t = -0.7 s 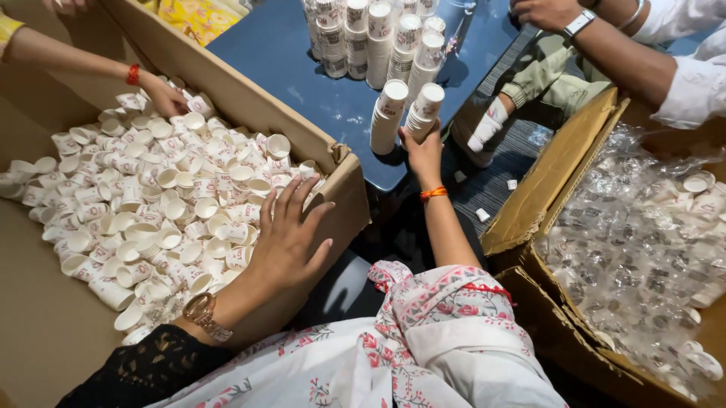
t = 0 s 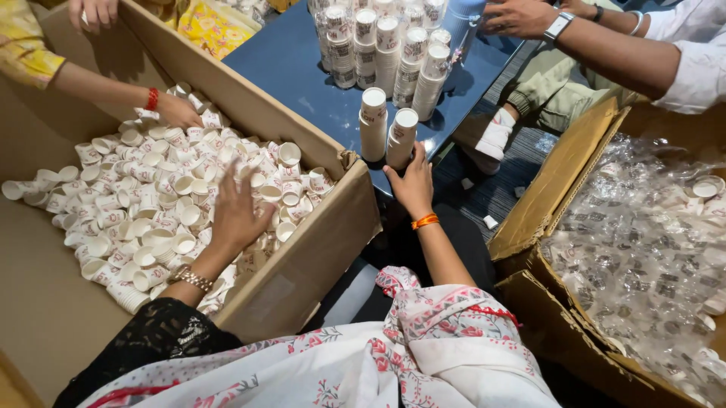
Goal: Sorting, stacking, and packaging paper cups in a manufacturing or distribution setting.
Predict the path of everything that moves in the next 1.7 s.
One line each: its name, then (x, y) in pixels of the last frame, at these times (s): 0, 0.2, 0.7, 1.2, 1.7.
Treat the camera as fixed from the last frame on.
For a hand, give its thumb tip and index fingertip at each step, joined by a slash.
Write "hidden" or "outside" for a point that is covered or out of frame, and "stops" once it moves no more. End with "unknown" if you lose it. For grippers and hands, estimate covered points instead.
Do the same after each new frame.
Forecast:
left hand: (272, 209)/(258, 173) (286, 244)/(290, 218) (281, 242)/(286, 223) (276, 244)/(279, 233) (275, 239)/(276, 237)

